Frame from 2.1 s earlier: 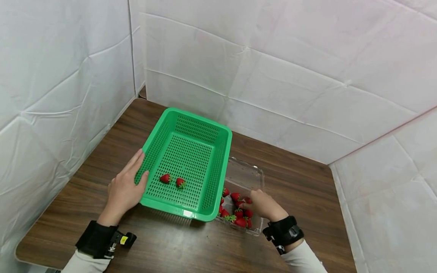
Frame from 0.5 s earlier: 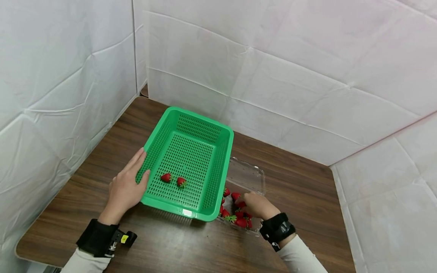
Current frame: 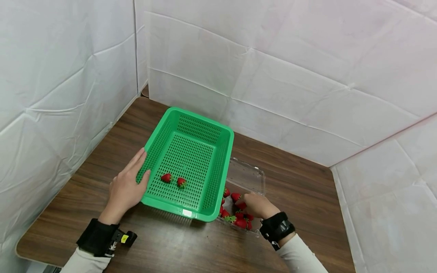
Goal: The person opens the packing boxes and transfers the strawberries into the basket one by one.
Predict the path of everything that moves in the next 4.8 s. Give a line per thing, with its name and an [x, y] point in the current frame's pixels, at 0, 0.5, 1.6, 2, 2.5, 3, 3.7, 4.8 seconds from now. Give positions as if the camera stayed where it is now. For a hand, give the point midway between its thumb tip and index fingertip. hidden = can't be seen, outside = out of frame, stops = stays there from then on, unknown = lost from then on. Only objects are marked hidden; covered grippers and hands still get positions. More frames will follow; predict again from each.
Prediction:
red strawberry: [242, 206] [243, 206] [244, 206] [243, 203] [240, 202] [240, 197] [234, 189] [218, 186]
right hand: [240, 206] [241, 207] [242, 209] [240, 207] [240, 207] [235, 203] [228, 195] [215, 189]

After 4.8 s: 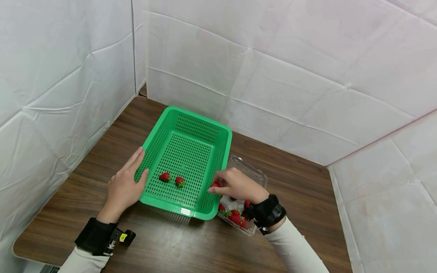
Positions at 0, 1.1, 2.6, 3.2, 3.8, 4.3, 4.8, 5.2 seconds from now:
red strawberry: [216, 185] [202, 181] [188, 175] [183, 176] [178, 178] [174, 178] stops
right hand: [214, 188] [201, 184] [189, 181] [184, 181] [181, 182] [180, 180] stops

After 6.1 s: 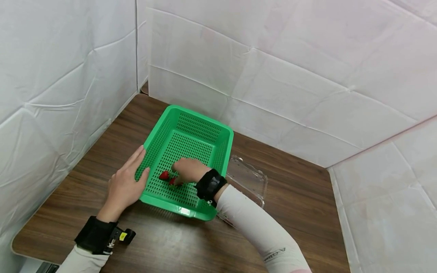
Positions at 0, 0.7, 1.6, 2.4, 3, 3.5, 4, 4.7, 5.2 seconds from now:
red strawberry: hidden hidden [234, 195] [234, 195] [234, 195] [234, 195] [234, 194] [233, 202] [235, 205]
right hand: [177, 178] [181, 169] [201, 166] [230, 178] [237, 193] [234, 195] [236, 199] stops

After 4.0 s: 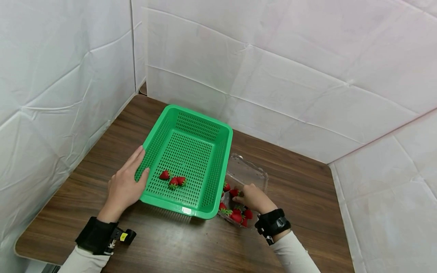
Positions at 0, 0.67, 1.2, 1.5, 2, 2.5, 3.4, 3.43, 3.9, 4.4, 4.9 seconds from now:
red strawberry: [234, 193] [234, 200] [235, 203] [236, 201] [239, 190] [235, 180] [218, 166] [217, 166] [209, 164] [202, 163] [193, 164]
right hand: [236, 198] [235, 200] [238, 200] [238, 200] [241, 190] [236, 181] [219, 167] [219, 167] [211, 165] [204, 165] [197, 167]

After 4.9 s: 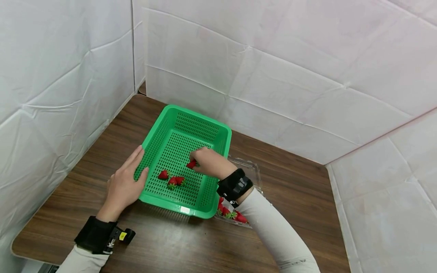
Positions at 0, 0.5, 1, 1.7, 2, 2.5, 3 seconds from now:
red strawberry: [192, 164] [181, 169] [177, 173] stops
right hand: [196, 167] [189, 168] [184, 172] [182, 173] [180, 172] [179, 173] [177, 170]

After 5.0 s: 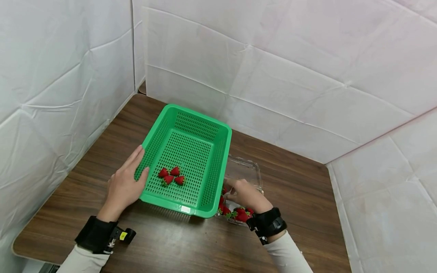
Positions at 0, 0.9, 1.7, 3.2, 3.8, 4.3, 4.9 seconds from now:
right hand: [225, 192] [219, 193] [219, 195] [229, 194] [234, 188] [233, 186] [229, 184]

